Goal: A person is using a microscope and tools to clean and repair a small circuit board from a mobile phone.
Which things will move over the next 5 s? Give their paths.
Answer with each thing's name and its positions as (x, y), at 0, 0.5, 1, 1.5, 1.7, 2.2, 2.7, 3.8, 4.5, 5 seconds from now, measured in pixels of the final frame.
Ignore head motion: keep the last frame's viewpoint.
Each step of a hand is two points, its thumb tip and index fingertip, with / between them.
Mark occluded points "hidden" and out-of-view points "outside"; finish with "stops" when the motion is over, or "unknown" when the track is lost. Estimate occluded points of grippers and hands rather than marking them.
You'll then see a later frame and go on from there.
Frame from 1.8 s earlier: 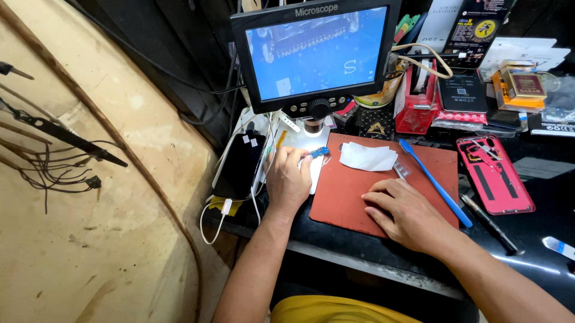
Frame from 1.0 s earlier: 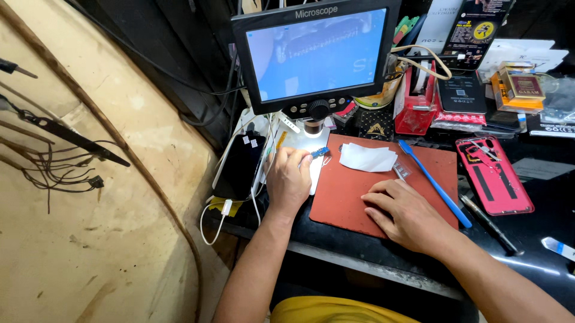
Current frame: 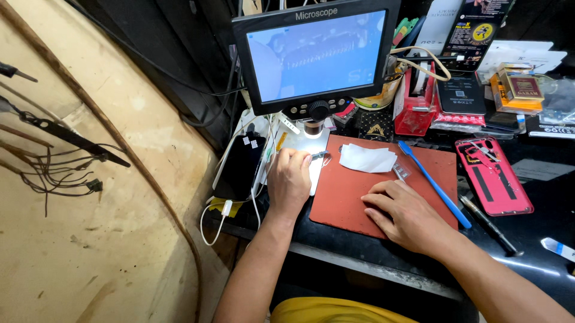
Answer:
small blue circuit board: (317, 156) (316, 155) (316, 155) (317, 153) (317, 153) (319, 154) (320, 155) (318, 155) (314, 160) (342, 184)
left hand: (309, 157)/(309, 158) (307, 158)/(308, 158) (307, 158)/(308, 160) (309, 158)/(308, 161) (309, 158)/(308, 161) (310, 158)/(309, 161) (310, 160)/(311, 162) (311, 159)/(307, 152) (319, 163)/(312, 162) (328, 191)/(336, 193)

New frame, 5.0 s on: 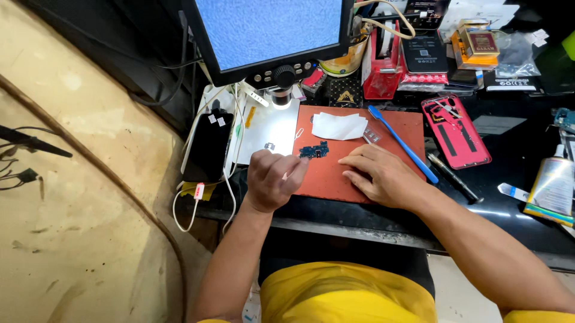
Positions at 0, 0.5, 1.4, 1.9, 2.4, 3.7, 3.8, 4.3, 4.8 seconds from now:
small blue circuit board: (314, 151) (317, 149) (320, 104) (313, 111) hidden hidden hidden hidden hidden
left hand: (301, 160)/(308, 161) (300, 159)/(312, 158) (312, 112)/(313, 106) (307, 118)/(310, 112) (345, 82)/(346, 84) (369, 170)/(382, 166) (328, 138)/(329, 129) (280, 126)/(279, 122) (272, 133)/(273, 127)
right hand: (344, 173)/(341, 164) (346, 175)/(344, 166) (348, 178)/(343, 167) (347, 177)/(344, 165) (349, 178)/(347, 166) (361, 176)/(352, 168) (360, 169)/(357, 164) (368, 91)/(362, 89) (356, 93)/(356, 99)

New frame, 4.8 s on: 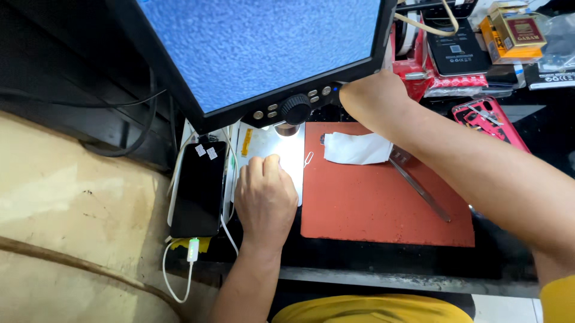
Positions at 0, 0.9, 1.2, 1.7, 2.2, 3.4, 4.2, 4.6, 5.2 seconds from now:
white cleaning cloth: (357, 148) (357, 148) (356, 147) (351, 95) (358, 97) stops
metal tweezers: (420, 189) (420, 189) (420, 189) (420, 189) (403, 178) (411, 205) (398, 215) (411, 213) (390, 219)
left hand: (276, 168)/(276, 159) (289, 165)/(285, 153) (288, 164)/(284, 151) (289, 167)/(286, 153) (290, 165)/(289, 152) (346, 201)/(346, 202) (364, 205)/(364, 204) (356, 200)/(363, 199) (363, 209)/(364, 207)
right hand: (372, 104)/(372, 110) (312, 142)/(310, 138) (388, 151)/(390, 134) (366, 123)/(367, 98) (405, 179)/(406, 174) (401, 206)/(398, 201) (395, 219)/(391, 214) (403, 213)/(395, 208) (391, 221)/(383, 216)

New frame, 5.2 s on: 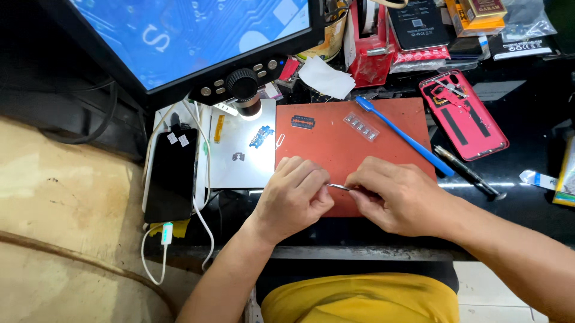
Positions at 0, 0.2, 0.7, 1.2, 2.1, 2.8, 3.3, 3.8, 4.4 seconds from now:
metal tweezers: (349, 189) (349, 189) (351, 185) (348, 189) (374, 202) (364, 158) (375, 172) hidden hidden
clear plastic strip of connectors: (361, 127) (361, 127) (361, 127) (361, 127) (361, 127) (361, 127) (358, 127) (284, 156) (170, 133)
left hand: (325, 182)/(326, 181) (317, 183)/(320, 184) (327, 181)/(329, 174) (322, 183)/(325, 183) (322, 179)/(318, 170) (328, 200)/(333, 180) (417, 309)/(417, 298) (196, 219)/(130, 196) (181, 207)/(118, 191)
right hand: (351, 192)/(345, 188) (357, 195)/(354, 192) (355, 189)/(350, 184) (351, 194)/(350, 189) (359, 189)/(354, 195) (367, 167)/(370, 158) (359, 147)/(367, 127) (302, 172)/(297, 159) (206, 138)/(202, 141)

